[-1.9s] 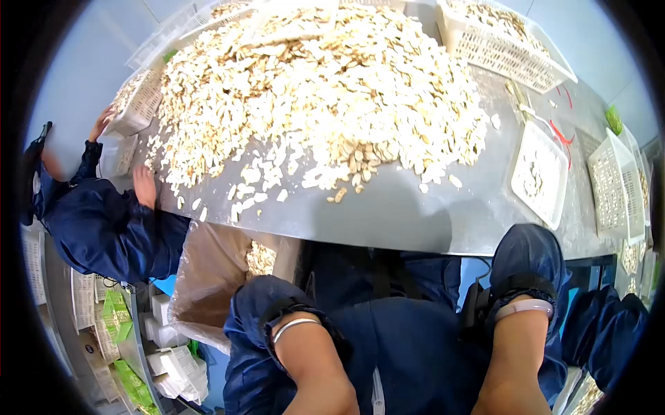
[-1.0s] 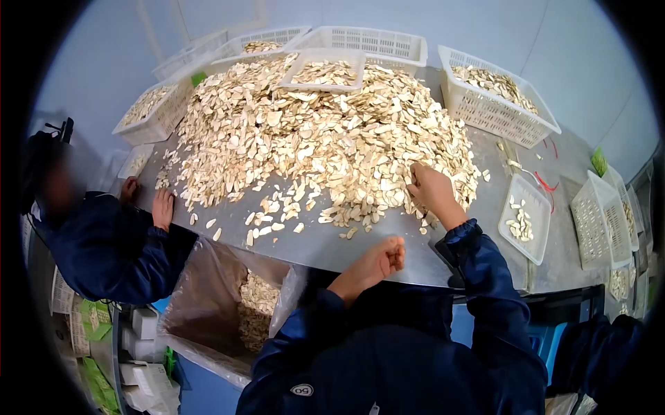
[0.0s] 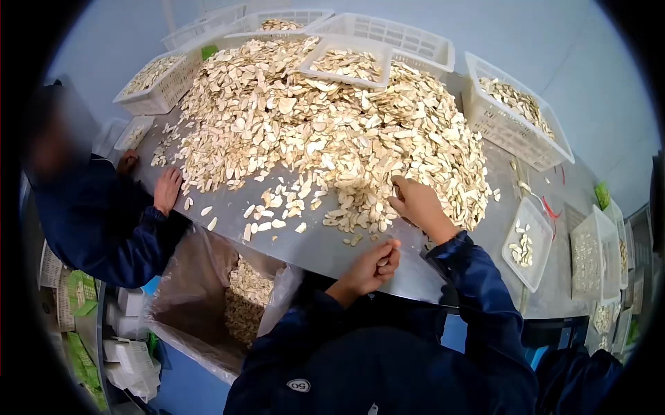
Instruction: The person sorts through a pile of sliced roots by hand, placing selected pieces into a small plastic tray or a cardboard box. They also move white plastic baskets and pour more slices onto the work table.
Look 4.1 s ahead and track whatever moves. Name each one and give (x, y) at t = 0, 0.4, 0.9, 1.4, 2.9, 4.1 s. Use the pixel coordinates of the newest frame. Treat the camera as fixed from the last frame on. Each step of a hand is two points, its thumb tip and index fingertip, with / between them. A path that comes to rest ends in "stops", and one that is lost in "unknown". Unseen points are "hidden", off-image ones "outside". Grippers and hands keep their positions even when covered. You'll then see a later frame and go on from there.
right hand: (393, 197)/(398, 188) (400, 211)/(400, 208) (398, 186)/(400, 186) (391, 195)/(395, 192) (355, 149)/(361, 148) (324, 206)/(321, 198)

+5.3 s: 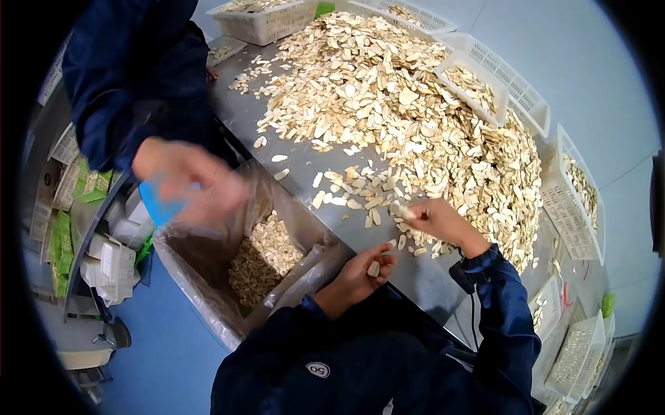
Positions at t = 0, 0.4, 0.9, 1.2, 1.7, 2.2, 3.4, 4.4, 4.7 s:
handful of pale root slices: (374, 269) (372, 271) (373, 270) (370, 274) (372, 273) (375, 266) (393, 300) (398, 249) (395, 249)
left hand: (380, 245)/(394, 248) (378, 250)/(390, 257) (375, 251)/(390, 257) (375, 258)/(382, 266) (375, 258)/(383, 261) (378, 249)/(391, 253) (407, 286)/(417, 292) (405, 233)/(412, 239) (402, 232)/(408, 236)
right hand: (407, 221)/(410, 221) (393, 210)/(397, 200) (396, 239)/(394, 234) (392, 245)/(397, 238) (379, 218)/(379, 208) (398, 236)/(394, 230) (415, 275)/(412, 276) (409, 203)/(410, 198) (414, 204)/(413, 201)

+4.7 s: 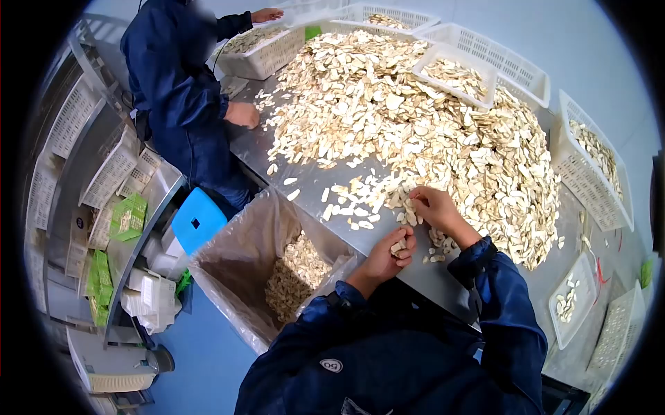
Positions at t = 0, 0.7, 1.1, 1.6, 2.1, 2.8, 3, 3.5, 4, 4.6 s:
handful of pale root slices: (398, 248) (396, 229) (396, 235) (397, 237) (401, 235) (398, 235) (399, 235) (396, 234) (401, 239) (403, 235)
left hand: (402, 230)/(409, 233) (400, 220)/(402, 214) (409, 231)/(411, 221) (413, 231)/(415, 219) (416, 234)/(418, 229) (414, 232)/(417, 224) (414, 232)/(417, 226) (411, 229)/(414, 229) (417, 235)/(418, 235) (415, 233)/(415, 224)
right hand: (414, 202)/(414, 199) (416, 219)/(416, 214) (416, 231)/(416, 224) (421, 236)/(417, 226) (423, 234)/(417, 223) (435, 226)/(424, 213) (430, 221)/(421, 213) (421, 224)/(416, 218) (425, 235)/(420, 222) (426, 234)/(421, 219)

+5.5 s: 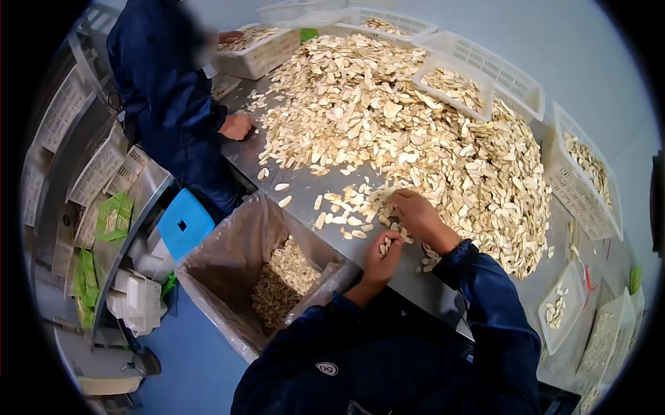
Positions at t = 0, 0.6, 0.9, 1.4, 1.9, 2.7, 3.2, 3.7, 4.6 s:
left hand: (398, 241)/(401, 239) (401, 248)/(405, 245) (397, 246)/(403, 236) (407, 256)/(412, 249) stops
right hand: (396, 209)/(392, 201) (394, 216)/(389, 207) (408, 215)/(406, 208) (402, 218)/(397, 212) (393, 214)/(388, 208) (419, 191)/(412, 189) (420, 187)/(410, 185) (417, 198)/(407, 198) (404, 210)/(402, 211)

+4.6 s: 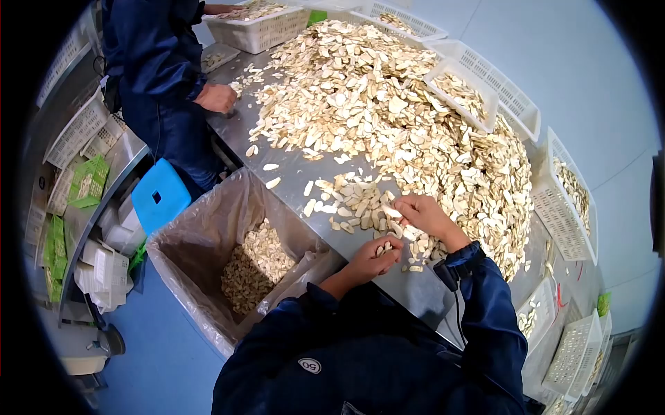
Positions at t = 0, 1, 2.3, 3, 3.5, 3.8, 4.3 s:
handful of pale root slices: (383, 249) (380, 246) (379, 253) (368, 255) (370, 256) (369, 256) (378, 248)
left hand: (398, 253)/(403, 249) (395, 250)/(400, 247) (382, 235)/(391, 241) (371, 236)/(380, 243) (373, 237)/(381, 243) (372, 238)/(381, 244) (379, 231)/(391, 236)
right hand: (399, 208)/(396, 208) (401, 209)/(403, 206) (410, 246)/(417, 240) (397, 239)/(405, 237) (482, 147)/(474, 145) (426, 225)/(429, 223) (420, 219)/(418, 215)

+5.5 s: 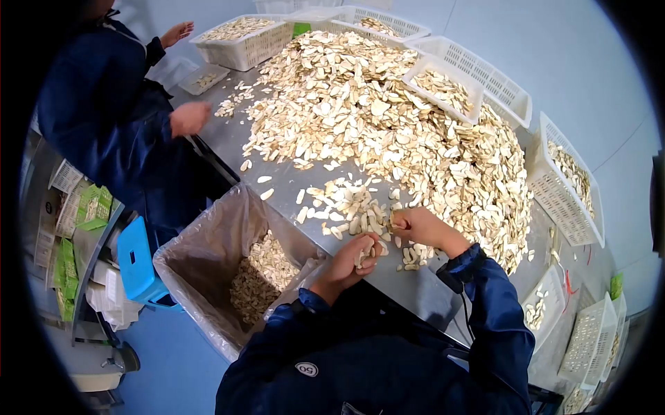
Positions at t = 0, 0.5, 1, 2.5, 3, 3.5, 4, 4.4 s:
small heap of pale root slices: (348, 206) (348, 206) (348, 206) (348, 206) (327, 196) (308, 201) (300, 196) hidden
left hand: (367, 238)/(378, 240) (365, 238)/(376, 241) (439, 251)/(444, 249) (425, 267)/(434, 250) (382, 203)/(378, 190) (365, 193)/(360, 178) (342, 206)/(338, 197) (367, 214)/(363, 195)
right hand: (399, 230)/(399, 224) (397, 213)/(393, 200) (434, 243)/(419, 238) (485, 228)/(477, 225) (474, 226)/(469, 225) (472, 225)/(465, 223) (470, 226)/(465, 224) (460, 233)/(468, 221)

